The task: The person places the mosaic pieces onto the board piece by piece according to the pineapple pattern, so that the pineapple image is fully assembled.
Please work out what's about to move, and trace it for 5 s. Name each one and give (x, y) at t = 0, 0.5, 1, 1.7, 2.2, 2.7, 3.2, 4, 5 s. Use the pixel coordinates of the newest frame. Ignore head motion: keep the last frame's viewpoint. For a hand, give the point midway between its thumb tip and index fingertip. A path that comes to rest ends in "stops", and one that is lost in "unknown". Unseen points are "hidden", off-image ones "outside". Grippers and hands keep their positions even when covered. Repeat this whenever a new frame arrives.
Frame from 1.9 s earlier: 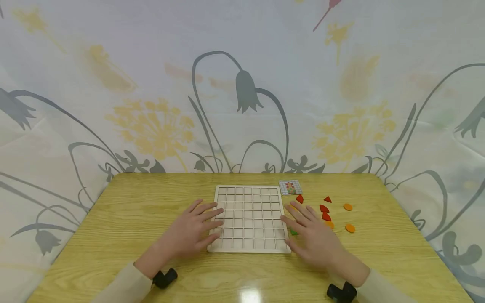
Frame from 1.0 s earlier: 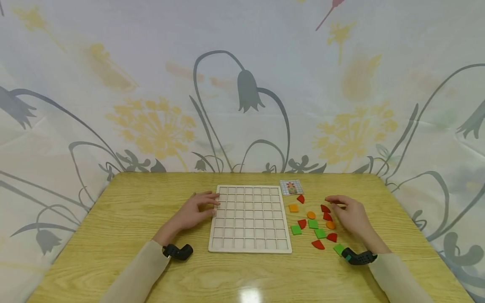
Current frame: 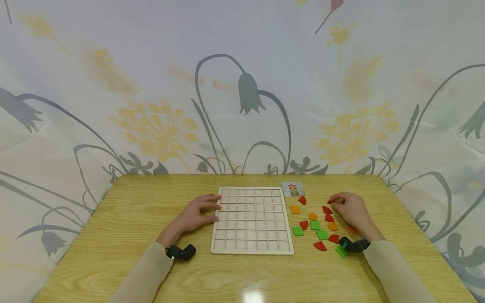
small red triangle tile: (330, 202) (296, 194) (251, 197) stops
orange square tile: (296, 210) (296, 210) (296, 210) (296, 210) (296, 210) (296, 210) (296, 210) (295, 210) (282, 205)
right hand: (331, 202) (298, 193) (253, 197) (252, 201) (256, 198) (283, 191) (319, 197) (296, 208) (283, 204)

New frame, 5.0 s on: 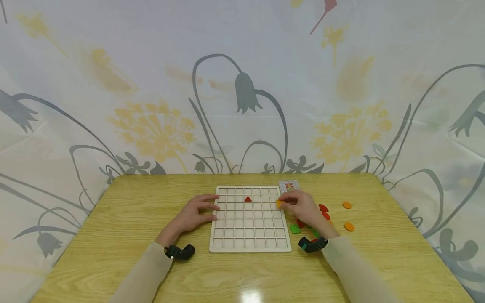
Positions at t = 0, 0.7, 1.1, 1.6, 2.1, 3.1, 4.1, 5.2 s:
orange square tile: (280, 204) (250, 205) stops
red quarter-circle tile: (324, 208) (324, 208) (324, 208) (324, 208) (323, 207) (323, 205) (266, 202) (257, 204)
right hand: (280, 202) (253, 205) (252, 207) (261, 199) (301, 191) (320, 204) (268, 201) (260, 202)

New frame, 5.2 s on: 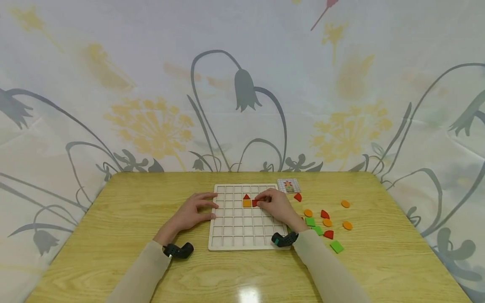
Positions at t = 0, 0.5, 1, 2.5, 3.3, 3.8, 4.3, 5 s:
red quarter-circle tile: (298, 197) (298, 197) (298, 197) (302, 198) (247, 198) (239, 201) stops
right hand: (259, 201) (273, 192) (301, 191) (302, 196) (250, 198) (242, 200) stops

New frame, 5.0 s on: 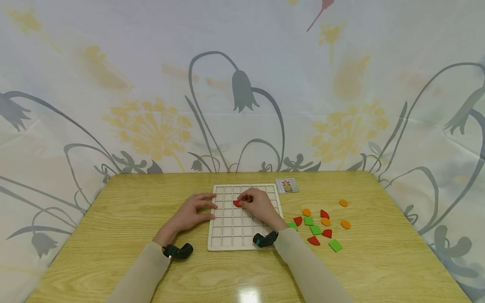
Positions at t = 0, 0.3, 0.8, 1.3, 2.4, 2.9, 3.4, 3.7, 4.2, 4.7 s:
red quarter-circle tile: (298, 221) (298, 221) (298, 221) (298, 221) (298, 221) (298, 221) (300, 219) (299, 218) (281, 207) (250, 209)
right hand: (241, 201) (240, 201) (239, 201) (238, 202) (287, 199) (298, 217) (300, 219) (301, 216) (282, 206) (254, 210)

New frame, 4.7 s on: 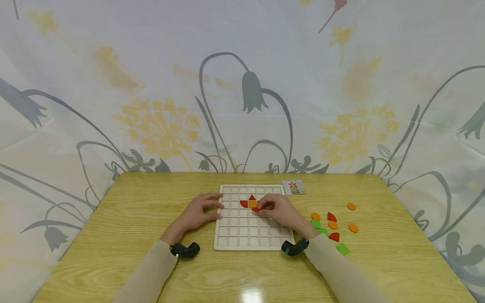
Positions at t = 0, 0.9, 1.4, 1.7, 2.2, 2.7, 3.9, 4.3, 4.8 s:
red quarter-circle tile: (256, 210) (244, 213) stops
orange round tile: (316, 216) (316, 216) (316, 216) (316, 216) (316, 216) hidden (317, 210) (305, 204) (271, 208)
right hand: (261, 211) (246, 213) (245, 214) (245, 214) (249, 212) (298, 203) (318, 208) (305, 203) (272, 207)

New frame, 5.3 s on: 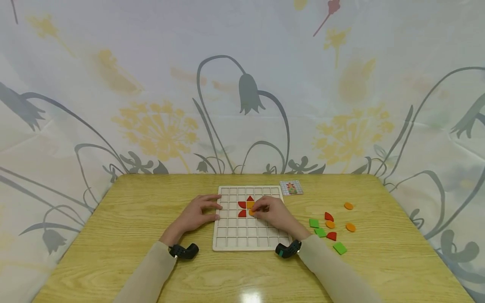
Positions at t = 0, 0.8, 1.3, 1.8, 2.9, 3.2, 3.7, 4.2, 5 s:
red quarter-circle tile: (328, 216) (328, 216) (328, 216) (328, 216) (329, 215) (330, 214) (314, 209) (274, 209) (260, 213)
right hand: (254, 212) (253, 213) (254, 214) (282, 204) (328, 215) (329, 212) (313, 206) (275, 206) (262, 211)

